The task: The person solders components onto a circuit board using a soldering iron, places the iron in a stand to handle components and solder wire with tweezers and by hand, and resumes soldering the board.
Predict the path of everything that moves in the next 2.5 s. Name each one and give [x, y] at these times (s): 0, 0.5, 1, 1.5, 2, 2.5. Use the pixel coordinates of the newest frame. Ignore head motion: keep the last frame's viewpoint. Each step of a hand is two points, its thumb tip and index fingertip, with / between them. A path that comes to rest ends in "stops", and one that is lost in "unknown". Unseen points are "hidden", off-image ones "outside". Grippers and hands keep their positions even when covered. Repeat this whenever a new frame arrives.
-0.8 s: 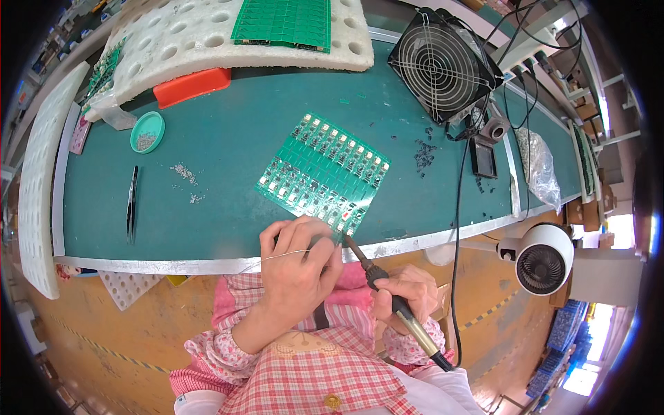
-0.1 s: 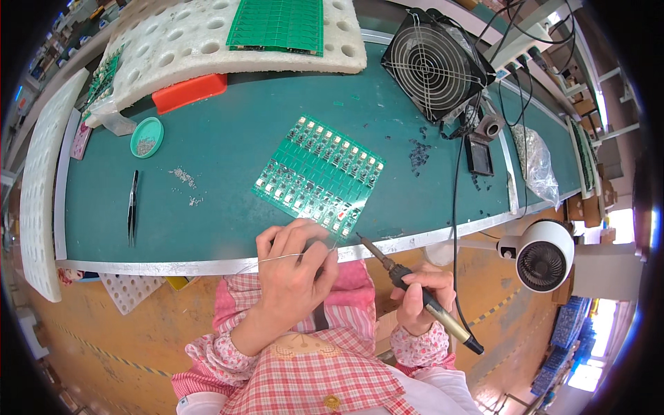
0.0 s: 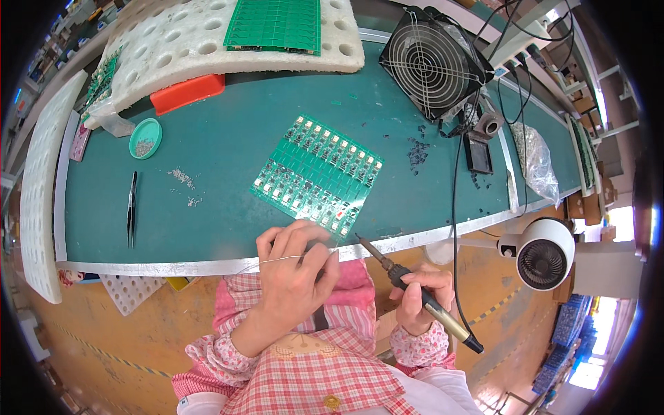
soldering iron: [419, 293] [410, 293] [399, 302] [423, 274] [420, 270] [438, 260]
right hand: [401, 283]/[409, 277] [389, 282]/[398, 278] [380, 285]/[386, 284] [411, 266]/[410, 264] [409, 257]/[407, 257] [437, 249]/[434, 245]

